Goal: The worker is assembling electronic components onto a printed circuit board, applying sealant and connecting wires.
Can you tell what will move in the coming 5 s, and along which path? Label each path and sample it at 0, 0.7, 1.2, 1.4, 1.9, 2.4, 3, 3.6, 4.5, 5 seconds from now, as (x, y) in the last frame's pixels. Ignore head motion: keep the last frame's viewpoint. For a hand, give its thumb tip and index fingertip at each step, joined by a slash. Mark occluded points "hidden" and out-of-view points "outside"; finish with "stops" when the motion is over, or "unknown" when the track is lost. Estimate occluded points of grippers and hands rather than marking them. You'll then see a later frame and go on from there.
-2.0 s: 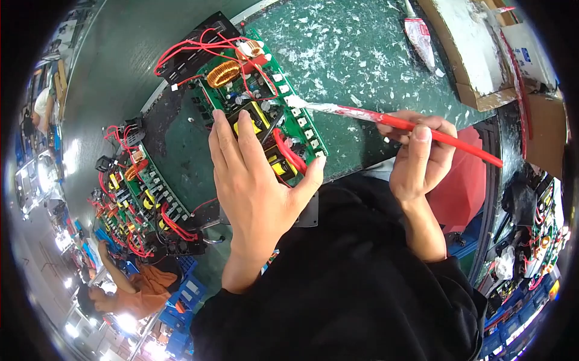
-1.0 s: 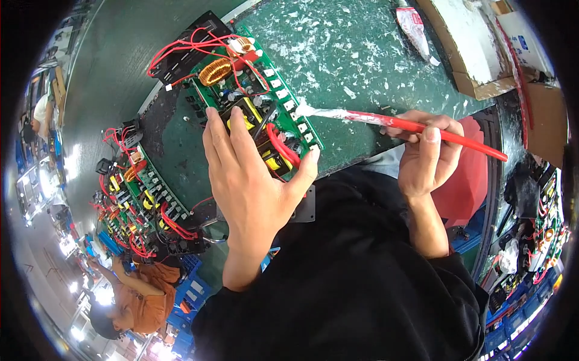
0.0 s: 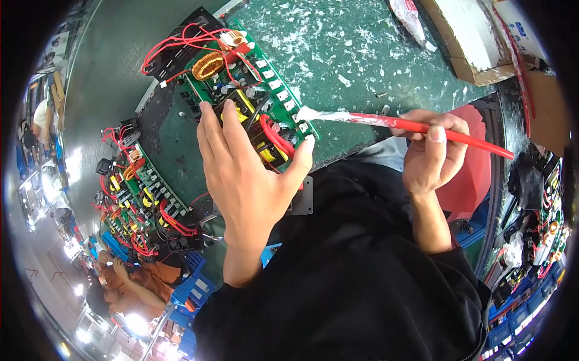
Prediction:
green circuit board with red wires: (243, 107) (244, 106) (244, 104) (243, 105) (243, 107) (244, 107) (244, 105) (242, 106) (256, 76) (275, 87)
red-handled brush: (404, 125) (408, 136) (421, 136) (401, 158) (394, 177) (391, 181) (394, 179) (491, 58) stops
black fan panel: (297, 199) (297, 199) (297, 199) (297, 199) (297, 199) (297, 199) (297, 199) (280, 182) (352, 27) outside
left hand: (304, 141)/(230, 97) (286, 134)/(231, 99) (299, 154)/(234, 102) (303, 158)/(239, 103) (304, 157)/(238, 105) (304, 156)/(237, 106) (303, 152)/(238, 103) (275, 181)/(274, 166) (257, 22)/outside (301, 79)/(267, 78)
right hand: (438, 125)/(433, 117) (439, 138)/(436, 125) (453, 160)/(453, 147) (429, 165)/(427, 167) (419, 188)/(420, 184) (410, 184)/(414, 182) (418, 179)/(418, 179) (509, 70)/(494, 56) (390, 14)/(345, 3) (381, 1)/outside

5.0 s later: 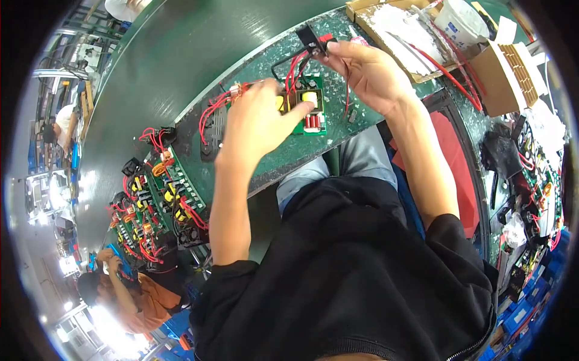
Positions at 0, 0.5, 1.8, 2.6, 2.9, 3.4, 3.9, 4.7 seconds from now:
green circuit board with red wires: (282, 104) (273, 111) (275, 116) stops
black fan panel: (313, 42) (344, 75) (363, 64) (344, 68) (344, 68) (353, 77) (349, 81) (350, 84)
left hand: (298, 99)/(278, 100) (335, 64)/(325, 84) (351, 73)/(340, 64) (332, 130)/(328, 122) (328, 130)/(325, 122) (344, 74)/(326, 42) (342, 88)/(320, 78) (350, 91)/(325, 83)
right hand: (335, 44)/(324, 42) (332, 120)/(329, 121) (345, 124)/(340, 119) (344, 116)/(339, 111) (338, 123)/(339, 120) (335, 115)/(337, 109) (338, 117)/(335, 111) (371, 167)/(368, 163)

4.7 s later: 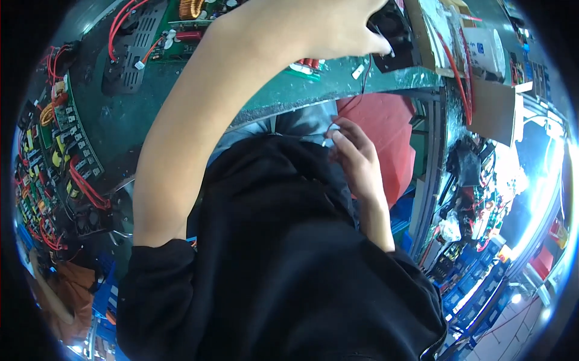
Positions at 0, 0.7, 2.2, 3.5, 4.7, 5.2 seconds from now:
green circuit board with red wires: (235, 32) (235, 32) (260, 29) (251, 36) (252, 20) (252, 20)
white sealant tube: hidden hidden hidden hidden (394, 6) (465, 92)
black fan panel: (394, 38) (388, 32) (388, 32) (388, 32) (377, 38) (390, 22)
left hand: (386, 44)/(354, 17) (307, 148)/(310, 134) (349, 40)/outside (336, 16)/(322, 6) (344, 103)/(378, 51) (371, 60)/(369, 14)
right hand: (337, 133)/(331, 126) (326, 122)/(318, 121) (333, 68)/(337, 60) (337, 69)/(340, 61) (400, 36)/(415, 23) (461, 111)/(458, 91)

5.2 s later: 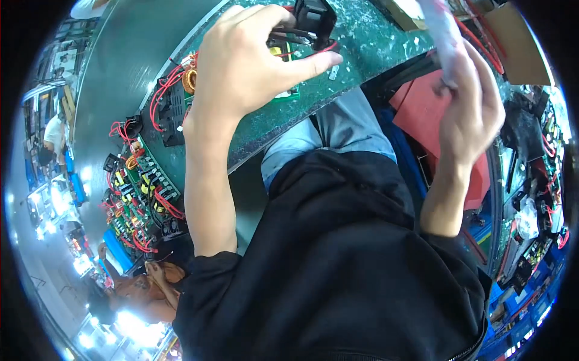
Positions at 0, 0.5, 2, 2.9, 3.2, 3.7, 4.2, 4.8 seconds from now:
green circuit board with red wires: (231, 77) (231, 77) (234, 71) (257, 80) stops
white sealant tube: (443, 32) (368, 153) (436, 131) (354, 103) (351, 104) (348, 103) (348, 104) (334, 113)
black fan panel: (314, 18) (315, 42) (315, 42) (295, 13) (293, 20) (289, 24) (285, 24) (284, 27)
left hand: (327, 59)/(295, 25) (359, 166)/(354, 137) (297, 102)/(293, 87) (336, 28)/outside (343, 31)/outside (348, 31)/outside (342, 31)/outside (341, 33)/outside
right hand: (461, 58)/(456, 37) (400, 161)/(369, 156) (419, 123)/(431, 111) (330, 91)/(342, 85) (325, 92)/(338, 84) (322, 92)/(335, 83) (322, 92)/(335, 83) (322, 100)/(331, 90)

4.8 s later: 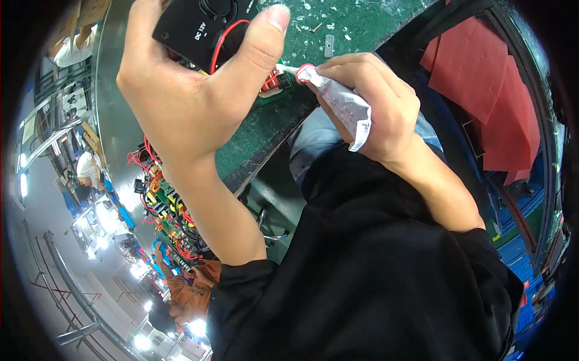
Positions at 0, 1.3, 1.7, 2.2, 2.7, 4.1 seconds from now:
green circuit board with red wires: (261, 85) (261, 85) (261, 85) (238, 74) (233, 74) (211, 102)
white sealant tube: (340, 101) outside stops
black fan panel: (208, 23) (285, 53) (269, 43) (262, 27) (262, 27) (226, 72)
left hand: outside (280, 119)/(237, 90) (211, 132)/(207, 125) (221, 124)/(217, 117) (237, 115)/(223, 114) (178, 118)/(164, 119)
right hand: (324, 87)/(329, 72) outside (289, 87)/(264, 69) (246, 101)/(183, 54) (254, 96)/(193, 51) (304, 37)/(229, 59)

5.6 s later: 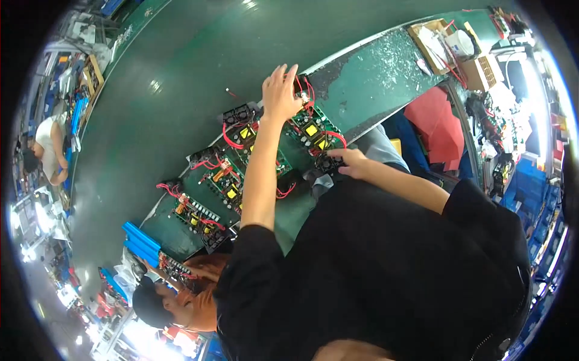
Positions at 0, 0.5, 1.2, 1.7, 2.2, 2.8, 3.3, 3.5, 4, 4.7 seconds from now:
green circuit board with red wires: (312, 129) (319, 118) (364, 74) (361, 76) (363, 76) (363, 75) (359, 76) (364, 76) stops
left hand: (294, 96)/(289, 68) (304, 71)/(298, 65) (380, 94)/(367, 85) (378, 89)/(370, 85) stops
right hand: (333, 158)/(339, 150) (348, 139)/(349, 141) (384, 73)/(382, 74) (375, 73)/(376, 72) (374, 65)/(373, 69) (370, 64)/(370, 67) (375, 70)/(372, 69) (375, 73)/(373, 69) (376, 79)/(373, 73) (383, 85)/(377, 75)

